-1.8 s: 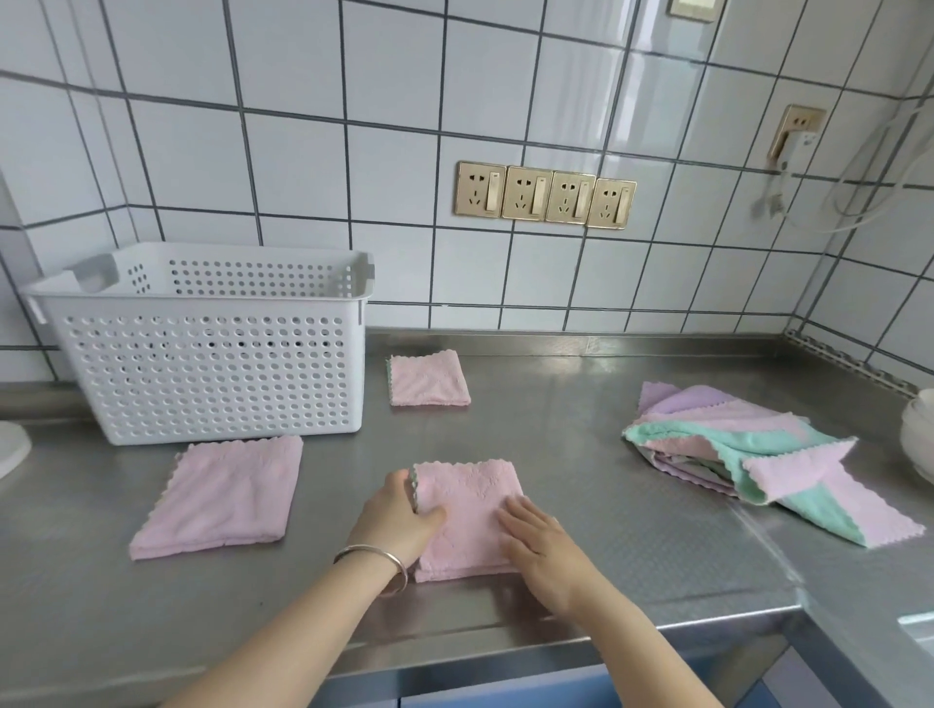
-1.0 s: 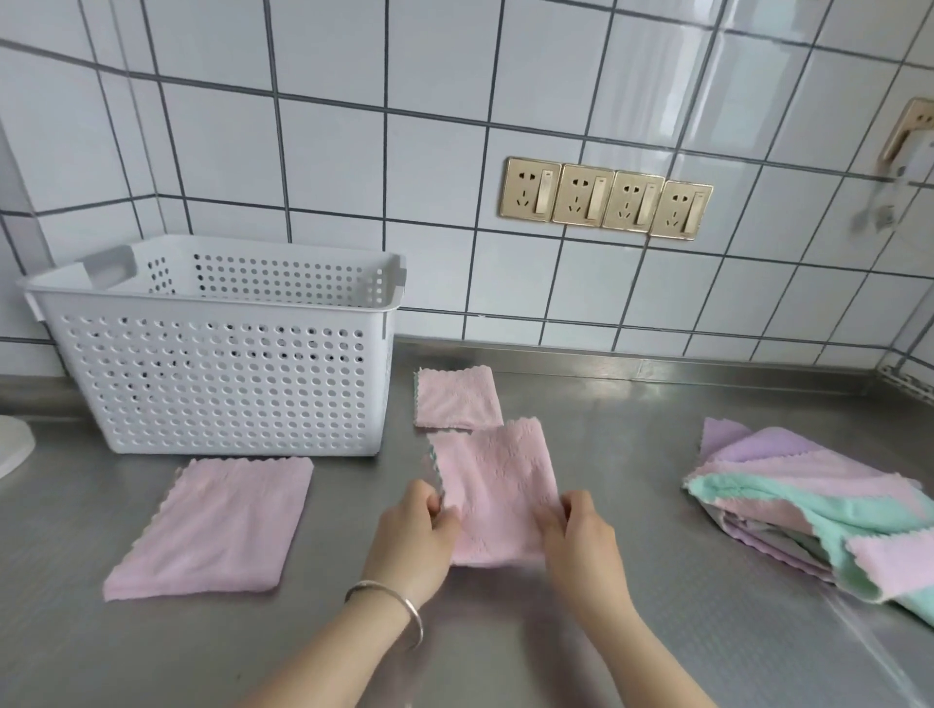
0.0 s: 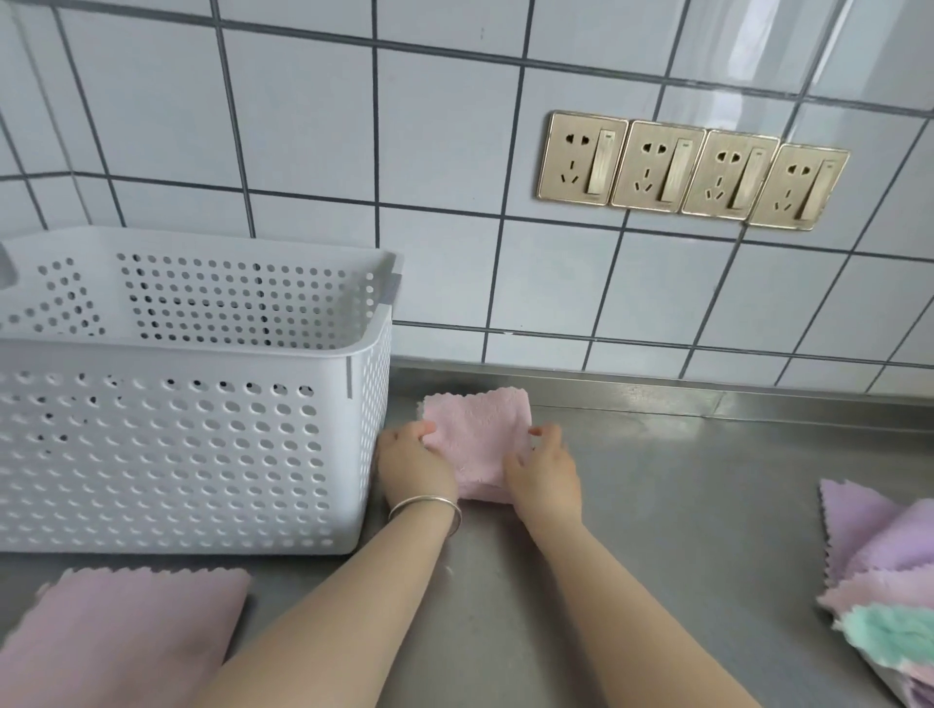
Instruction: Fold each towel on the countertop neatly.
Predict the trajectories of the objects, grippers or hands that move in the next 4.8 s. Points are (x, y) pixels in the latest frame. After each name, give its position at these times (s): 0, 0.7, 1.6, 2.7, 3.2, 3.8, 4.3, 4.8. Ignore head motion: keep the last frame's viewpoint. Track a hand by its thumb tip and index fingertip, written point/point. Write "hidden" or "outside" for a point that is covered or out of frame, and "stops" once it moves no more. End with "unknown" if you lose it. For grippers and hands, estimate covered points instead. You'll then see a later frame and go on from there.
pink and green towel: (893, 620) (893, 620) outside (568, 423) (552, 686) outside outside outside
left hand: (417, 446)/(427, 422) (580, 506)/(572, 448) outside (371, 425)/(447, 373) outside (396, 606)/(382, 576) (350, 571)/(370, 538) unknown
right hand: (524, 452)/(531, 434) (700, 509)/(702, 478) outside (907, 501)/(807, 449) outside (634, 696)/(626, 621) (610, 666)/(632, 590) unknown

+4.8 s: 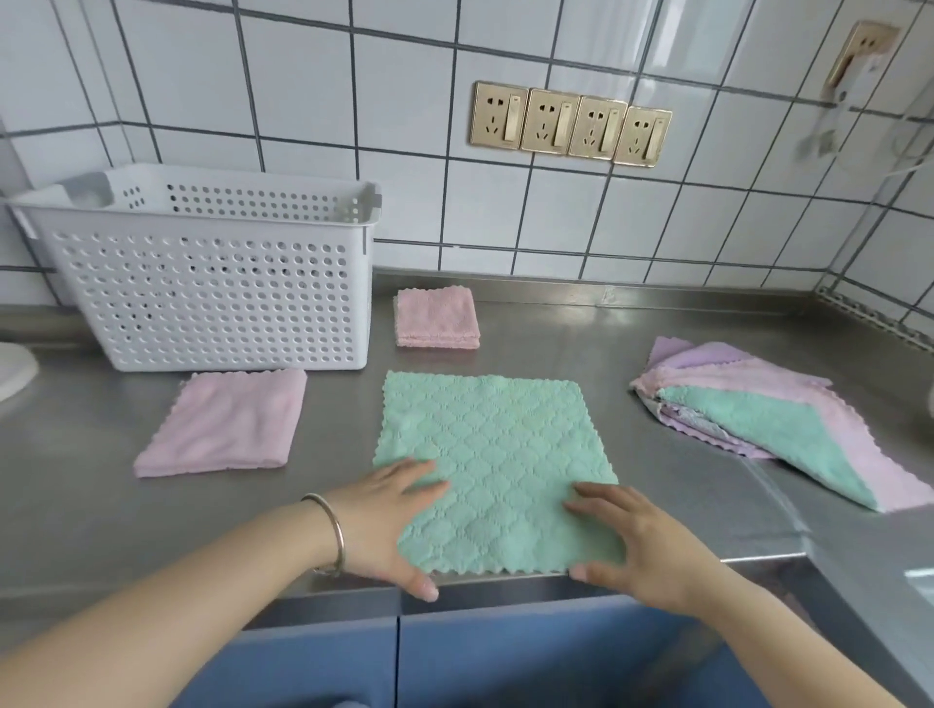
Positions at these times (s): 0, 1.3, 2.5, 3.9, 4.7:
pink and green towel: (496, 467) (486, 461) (481, 457) (424, 451) (426, 459)
left hand: (436, 602)/(453, 475) (385, 415)/(372, 428) (522, 489)/(522, 443) (394, 407)/(386, 411) (392, 445)/(362, 438)
right hand: (569, 582)/(553, 496) (586, 430)/(592, 437) (587, 489)/(598, 498) (460, 528)/(446, 472) (480, 461)/(494, 479)

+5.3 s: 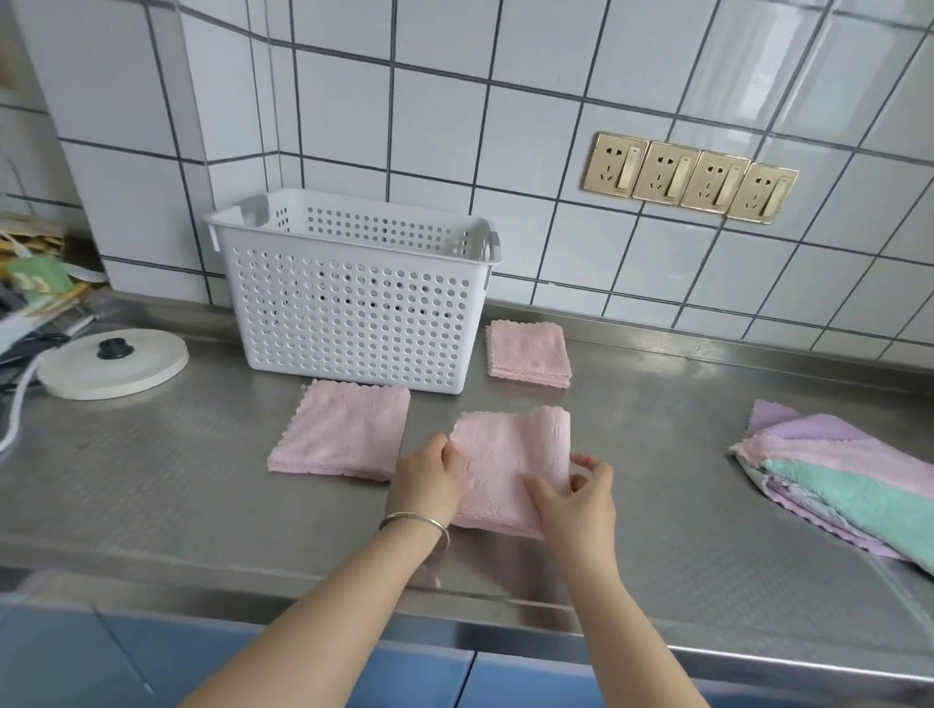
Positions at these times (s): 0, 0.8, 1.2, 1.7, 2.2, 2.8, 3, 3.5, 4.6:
pink and green towel: (508, 469) (332, 415) (335, 417) (311, 427) hidden hidden hidden (341, 422) (341, 422)
pink and green towel: (854, 486) (854, 486) (854, 486) (854, 486) outside outside outside outside (578, 497)
left hand: (443, 445)/(441, 471) (267, 390)/(263, 410) (292, 413)/(285, 425) (304, 433)/(305, 423) (680, 453)/(683, 443) (774, 456)/(785, 445) (799, 413)/(800, 410) (700, 272)/(689, 271) (510, 451)/(487, 412)
right hand: (529, 471)/(567, 456) (366, 426)/(390, 395) (348, 460)/(369, 426) (411, 438)/(438, 399) (845, 487)/(824, 459) (890, 562)/(901, 531) outside outside (611, 468)/(626, 441)

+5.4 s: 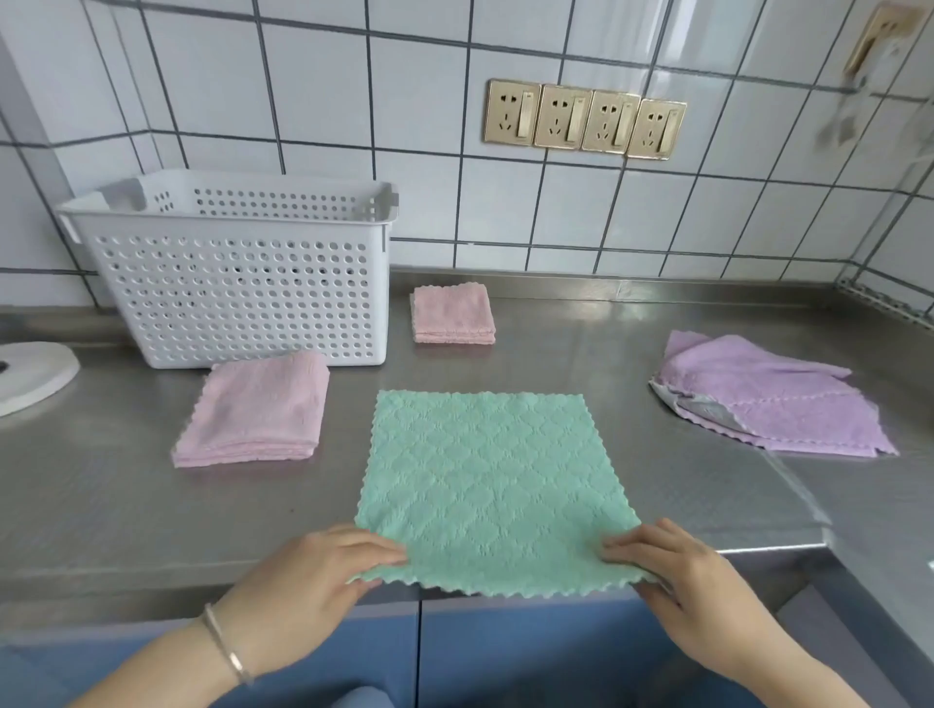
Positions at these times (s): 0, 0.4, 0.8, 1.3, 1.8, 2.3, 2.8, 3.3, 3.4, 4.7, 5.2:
pink and green towel: (490, 489) (493, 471) (483, 456) (477, 455) (471, 461) (408, 440) (409, 459) (417, 460) (420, 458) (456, 298) (455, 301)
left hand: (376, 577)/(410, 557) (388, 429)/(361, 439) (378, 413)/(367, 426) (492, 461)/(483, 417) (505, 473)/(490, 435) (386, 396)/(394, 397) (380, 437)/(370, 435) (378, 467)/(345, 469) (378, 456)/(357, 463) (419, 293)/(422, 289) (450, 313)/(445, 295)
right hand: (636, 588)/(603, 562) (595, 432)/(620, 448) (571, 413)/(574, 425) (573, 456)/(614, 442) (585, 466)/(585, 466) (468, 476)/(439, 429) (469, 487)/(437, 437) (477, 464)/(489, 484) (476, 458)/(484, 479) (491, 301)/(495, 295) (473, 313)/(468, 301)

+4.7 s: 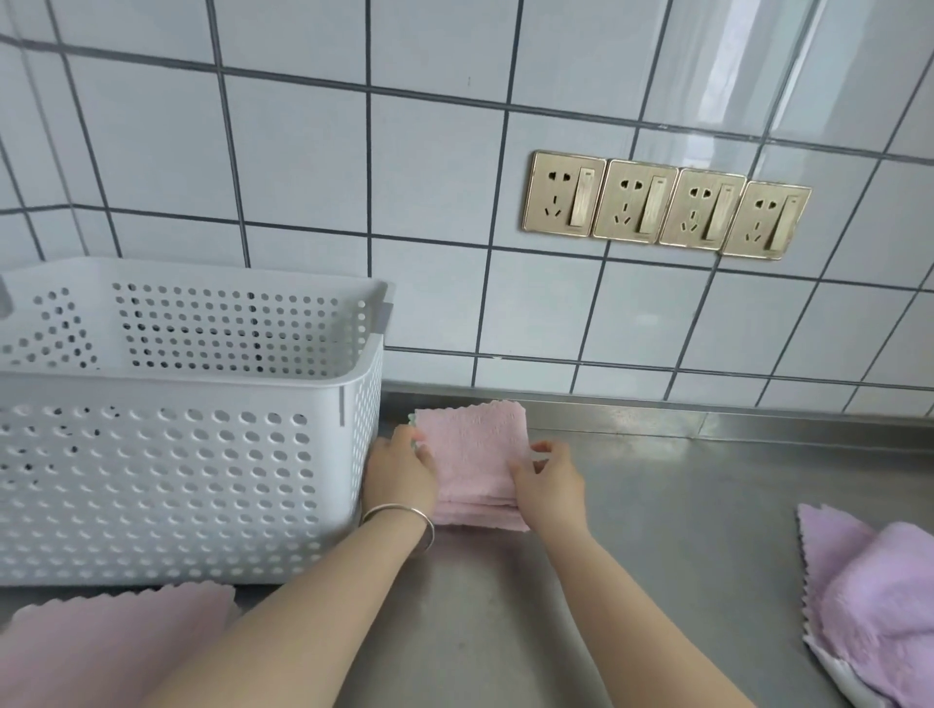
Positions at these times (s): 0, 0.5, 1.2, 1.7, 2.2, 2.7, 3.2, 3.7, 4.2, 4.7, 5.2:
purple and gray towel: (887, 606) (887, 606) (887, 606) (911, 620) (872, 571) (832, 523) (680, 443) (554, 465) outside outside outside
left hand: (417, 444)/(422, 433) (461, 475)/(456, 439) (821, 682)/(809, 598) outside/(930, 701) outside (916, 471)/(924, 475) (552, 251)/(548, 257) (154, 543)/(151, 605) unknown
right hand: (525, 460)/(530, 446) (496, 476)/(490, 447) outside outside outside outside outside outside outside outside outside

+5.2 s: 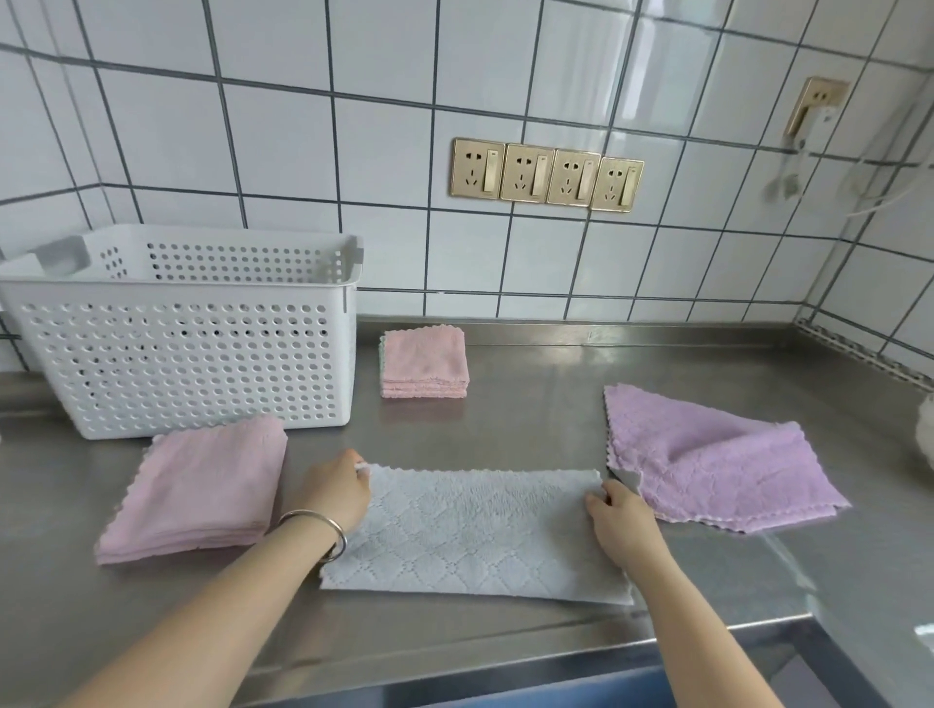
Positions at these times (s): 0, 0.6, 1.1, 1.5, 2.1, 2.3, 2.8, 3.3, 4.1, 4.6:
purple and gray towel: (479, 531) (476, 531) (472, 531) (454, 522) (409, 514) (412, 518) (408, 525) (422, 492) (426, 345) (421, 352)
left hand: (358, 460)/(357, 462) (388, 467)/(373, 427) (516, 564)/(496, 492) (502, 442)/(500, 480) (385, 486)/(393, 476) (380, 492)/(376, 486) (374, 496)/(334, 488) (382, 480)/(359, 490) (396, 349)/(396, 339) (396, 355)/(396, 351)
right hand: (592, 495)/(587, 507) (590, 494)/(615, 478) (587, 552)/(621, 553) (514, 532)/(506, 514) (470, 594)/(432, 520) (467, 555)/(430, 491) (460, 526)/(462, 495) (459, 498)/(475, 513) (456, 347)/(471, 338) (450, 363)/(443, 342)

